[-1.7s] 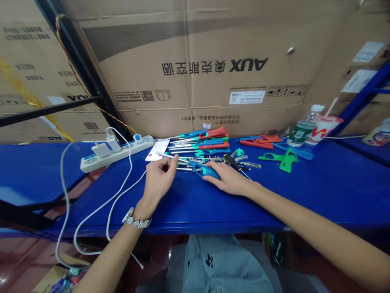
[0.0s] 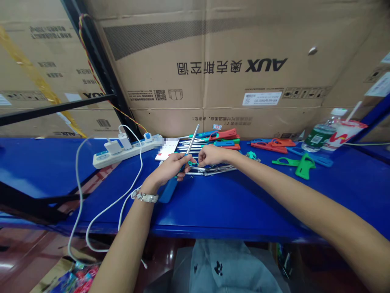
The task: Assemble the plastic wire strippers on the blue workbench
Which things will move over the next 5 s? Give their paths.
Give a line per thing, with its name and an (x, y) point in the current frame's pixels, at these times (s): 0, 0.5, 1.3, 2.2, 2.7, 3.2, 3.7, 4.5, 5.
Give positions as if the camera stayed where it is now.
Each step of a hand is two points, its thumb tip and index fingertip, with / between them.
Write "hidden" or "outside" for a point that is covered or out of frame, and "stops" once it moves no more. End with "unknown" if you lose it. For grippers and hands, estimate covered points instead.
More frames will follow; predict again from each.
blue long-nozzle lighter: (178, 171) (197, 161) (201, 170) (207, 167) (206, 166) (214, 160) (222, 156) (216, 181) (227, 181)
small teal plastic collar: (194, 161) hidden hidden (209, 165) (207, 164) (216, 156) (221, 146) hidden hidden
left hand: (198, 157)/(195, 163) (210, 157)/(205, 167) (210, 167)/(207, 170) (208, 170)/(208, 152) (208, 168)/(208, 151) (220, 168)/(221, 151) (225, 176)/(227, 162) (214, 169)/(212, 175) (233, 187)/(233, 179)
right hand: (200, 167)/(202, 166) (234, 139)/(231, 139) (223, 158)/(227, 159) (208, 160)/(215, 167) (208, 162)/(211, 163) (218, 152)/(220, 155) (216, 169)/(214, 163) (217, 193)/(210, 178) (245, 171)/(246, 164)

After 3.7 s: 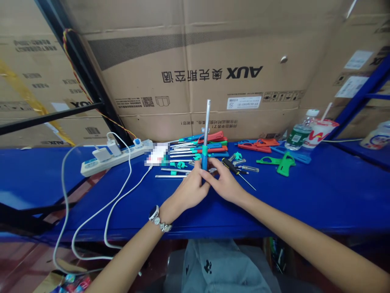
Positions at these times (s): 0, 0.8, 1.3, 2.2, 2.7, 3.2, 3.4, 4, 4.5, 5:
blue long-nozzle lighter: (205, 159) (201, 183) (212, 182) (189, 190) (189, 190) (189, 190) (189, 190) (189, 190) (199, 186) (199, 182)
small teal plastic collar: (205, 150) hidden hidden (177, 196) (177, 196) (177, 196) (177, 196) hidden hidden hidden
black and yellow screwdriver: (234, 169) (234, 169) (234, 168) (211, 152) (213, 156) (215, 155) (221, 152) (220, 152) (225, 147) (221, 150)
left hand: (210, 177)/(212, 164) (199, 171)/(197, 178) (219, 187)/(219, 180) (191, 166)/(190, 172) (196, 177)/(195, 177) (195, 173)/(197, 171) (202, 177)/(202, 171) (200, 175)/(199, 178) (209, 177)/(207, 175) (209, 185)/(204, 180)
right hand: (199, 172)/(198, 166) (203, 194)/(197, 180) (231, 172)/(232, 165) (201, 153)/(208, 151) (204, 158)/(209, 156) (206, 155)/(212, 153) (211, 149)/(217, 151) (210, 151)/(216, 151) (212, 149)/(217, 142) (211, 152)/(215, 147)

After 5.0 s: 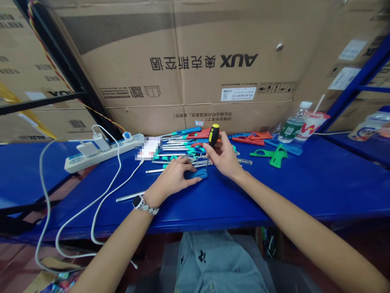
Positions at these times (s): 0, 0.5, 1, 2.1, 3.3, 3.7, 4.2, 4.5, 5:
black and yellow screwdriver: (212, 141) (208, 143) (208, 143) (202, 142) (209, 145) (205, 143) stops
left hand: (202, 179)/(196, 174) (202, 179)/(196, 174) (202, 179)/(196, 174) (216, 133)/(212, 131) (217, 133)/(207, 133) (218, 133)/(205, 129) (218, 135)/(206, 129) (209, 130)/(214, 135) (213, 130)/(216, 136)
right hand: (202, 144)/(208, 140) (199, 148)/(205, 145) (199, 150)/(205, 145) (196, 153)/(201, 141) (196, 151)/(204, 148) (196, 151)/(208, 153) (197, 151)/(210, 153) (199, 149)/(201, 152) (198, 152)/(201, 152)

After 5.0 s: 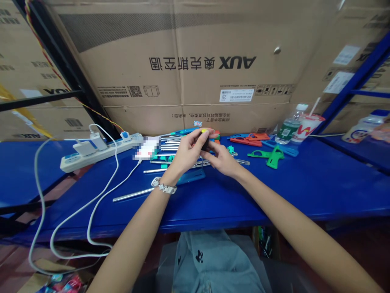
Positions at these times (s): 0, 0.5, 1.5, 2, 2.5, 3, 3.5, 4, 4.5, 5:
left hand: (212, 131)/(215, 136) (213, 133)/(213, 133) (207, 134)/(213, 137) (203, 177)/(203, 172) stops

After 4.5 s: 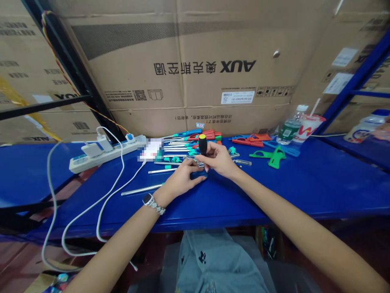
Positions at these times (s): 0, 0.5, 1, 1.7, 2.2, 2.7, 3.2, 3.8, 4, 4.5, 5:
blue long-nozzle lighter: (193, 176) (192, 176) (194, 176) (189, 178) (198, 148) (196, 140) stops
black and yellow screwdriver: (203, 148) (204, 147) (217, 138) (226, 161) (226, 165) stops
red plastic shell half: hidden hidden hidden hidden hidden hidden (253, 140) (250, 140) (250, 139) (236, 143) (201, 176)
red plastic shell half: hidden hidden hidden hidden hidden hidden hidden hidden hidden (242, 135) (203, 170)
left hand: (206, 178)/(207, 172) (206, 178)/(207, 172) (207, 178)/(206, 171) (198, 181)/(194, 175) (194, 150)/(199, 144) (185, 142)/(193, 142) (187, 144)/(191, 142) (237, 140)/(240, 139) (237, 141)/(240, 140) (223, 143)/(224, 143) (190, 181)/(192, 178)
right hand: (194, 156)/(206, 155) (198, 154)/(200, 155) (207, 140)/(210, 143) (218, 161)/(225, 162) (214, 152)/(210, 146) (215, 143)/(210, 137) (220, 144)/(215, 136) (257, 143)/(251, 138) (254, 143)/(250, 138) (239, 149)/(236, 140) (209, 181)/(203, 172)

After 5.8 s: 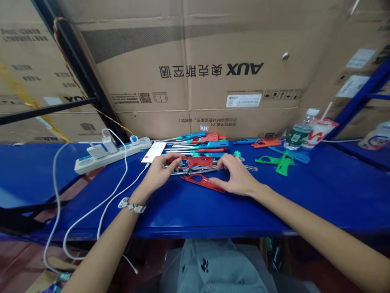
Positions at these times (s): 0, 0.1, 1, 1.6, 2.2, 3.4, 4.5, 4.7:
red plastic shell half: (197, 162) (198, 160) (203, 148) (202, 153) stops
metal nozzle with wires and clear tank: hidden hidden (192, 160) (196, 155) (198, 150) (192, 179) (203, 179) (203, 178)
left hand: (183, 159)/(185, 157) (182, 158)/(183, 158) (182, 160)/(187, 158) (186, 155)/(189, 153) (188, 148)/(192, 146) (186, 181)/(188, 183) (202, 182)/(204, 174) (199, 181)/(200, 181)
right hand: (210, 180)/(217, 172) (209, 191)/(214, 183) (206, 152)/(204, 144) (213, 158)/(211, 157) (209, 158)/(210, 158) (210, 187)/(206, 182) (215, 183)/(216, 183) (216, 181)/(217, 182)

